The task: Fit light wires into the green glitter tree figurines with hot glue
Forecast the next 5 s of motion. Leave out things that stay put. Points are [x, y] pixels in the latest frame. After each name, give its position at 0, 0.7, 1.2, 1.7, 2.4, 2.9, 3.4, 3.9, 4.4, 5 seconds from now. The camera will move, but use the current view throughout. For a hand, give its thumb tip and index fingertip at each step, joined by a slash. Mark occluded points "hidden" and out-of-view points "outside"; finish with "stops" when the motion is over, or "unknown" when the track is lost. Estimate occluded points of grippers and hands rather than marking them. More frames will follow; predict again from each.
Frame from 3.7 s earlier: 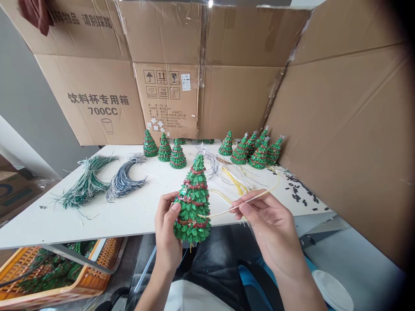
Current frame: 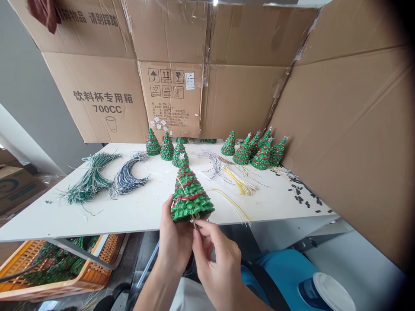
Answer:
green glitter tree figurine with red garland and star: [190, 194] [185, 192] [200, 198] [205, 207] [204, 210] [203, 208] [201, 207] [199, 209] [187, 201] [125, 195]
yellow light wire: [186, 198] [195, 239] hidden hidden hidden hidden hidden hidden hidden hidden
left hand: [176, 195]/[190, 194] [170, 190]/[180, 185] [185, 196]/[196, 193] [190, 206]/[201, 203] [194, 207]/[205, 204] unknown
right hand: [199, 231]/[192, 226] [205, 251]/[202, 259] [208, 216]/[204, 220] [215, 217]/[209, 225] [217, 220]/[207, 219] [215, 220]/[206, 214] [215, 222]/[206, 213] [211, 225]/[203, 211] [208, 224]/[198, 223] [189, 208]/[193, 199]

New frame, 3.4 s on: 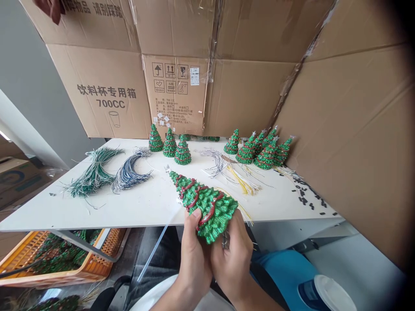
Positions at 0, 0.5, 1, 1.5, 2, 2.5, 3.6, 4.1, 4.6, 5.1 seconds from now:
green glitter tree figurine with red garland and star: [206, 205] [204, 206] [191, 198] [128, 190] hidden hidden [141, 186] [139, 188] [141, 186] [143, 185]
white hot glue gun: [180, 200] [183, 198] [186, 197] [187, 196] [207, 188] [205, 191] hidden [186, 224] [184, 221] [185, 220]
left hand: [198, 205]/[201, 197] [198, 212]/[194, 196] [183, 200]/[187, 199] [106, 193]/[116, 191] unknown
right hand: [219, 221]/[211, 212] [215, 223]/[208, 209] [212, 222]/[202, 221] [192, 206]/[196, 196] [206, 196]/[208, 190] [205, 201]/[199, 194] unknown

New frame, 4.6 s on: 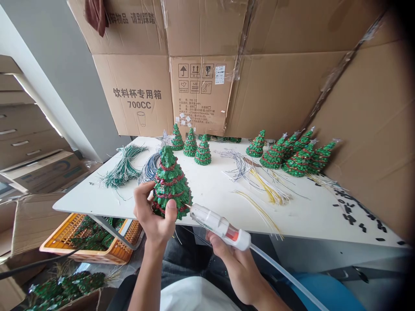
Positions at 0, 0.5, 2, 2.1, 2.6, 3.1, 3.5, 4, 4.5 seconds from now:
green glitter tree figurine with red garland and star: [171, 184] [173, 183] [176, 182] [178, 183] [160, 197] [194, 201] [222, 204] [227, 206] [225, 208]
white hot glue gun: [217, 227] [219, 226] [242, 203] [241, 196] [224, 197] [242, 206] [242, 206] hidden hidden
left hand: [173, 197]/[156, 186] [174, 193]/[160, 187] [169, 185]/[165, 189] [164, 184]/[166, 188] [136, 193]/[146, 200] unknown
right hand: [213, 233]/[203, 237] [214, 232]/[207, 238] [233, 209]/[225, 216] [232, 203]/[230, 205] [225, 206]/[225, 200] [245, 205]/[238, 202] [244, 240]/[237, 232] [245, 242]/[235, 238] [246, 247]/[233, 242]

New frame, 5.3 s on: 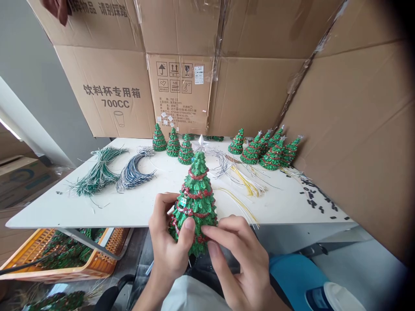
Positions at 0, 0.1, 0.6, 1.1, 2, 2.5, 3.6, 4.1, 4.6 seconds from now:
green glitter tree figurine with red garland and star: [195, 204] [195, 204] [195, 205] [198, 210] [195, 205] [197, 206] [185, 198] [193, 198] [209, 207]
left hand: [191, 213]/[184, 205] [191, 213]/[184, 205] [193, 216]/[182, 204] [202, 227]/[182, 207] [195, 219]/[181, 203] [197, 221]/[183, 203] [171, 199]/[175, 199] [173, 194]/[190, 195] [193, 205]/[199, 209]
right hand: [217, 242]/[201, 231] [216, 242]/[201, 232] [216, 245]/[203, 233] [218, 245]/[208, 231] [224, 238]/[214, 236] [220, 237]/[208, 236] [223, 211]/[219, 217] [200, 224]/[199, 231] [206, 230]/[223, 246]

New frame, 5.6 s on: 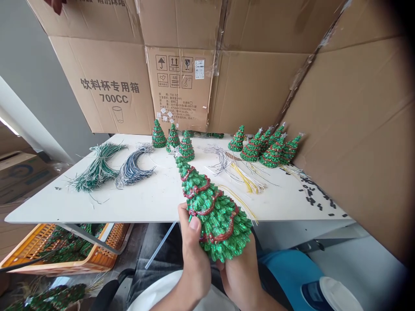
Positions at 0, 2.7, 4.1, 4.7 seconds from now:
green glitter tree figurine with red garland and star: [213, 213] [187, 207] [199, 212] [200, 209]
left hand: [194, 213]/[199, 208] [174, 215]/[173, 206] [200, 230]/[184, 213] [203, 233]/[188, 210]

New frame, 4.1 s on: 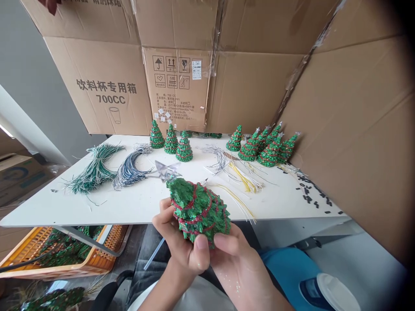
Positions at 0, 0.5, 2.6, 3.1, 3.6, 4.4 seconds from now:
green glitter tree figurine with red garland and star: [198, 211] [199, 208] [130, 183] [143, 187] [143, 190] [149, 190]
white hot glue gun: hidden hidden [212, 190] [198, 220] [194, 224] [192, 216]
left hand: [199, 229]/[183, 212] [202, 232]/[187, 210] [120, 192]/[116, 190] [145, 199]/[126, 189] [149, 203]/[128, 191] [153, 199]/[138, 187]
right hand: [215, 231]/[203, 221] [210, 229]/[202, 228] [208, 198]/[201, 198] [195, 225]/[189, 236] [188, 233]/[184, 235] [190, 223]/[188, 233]

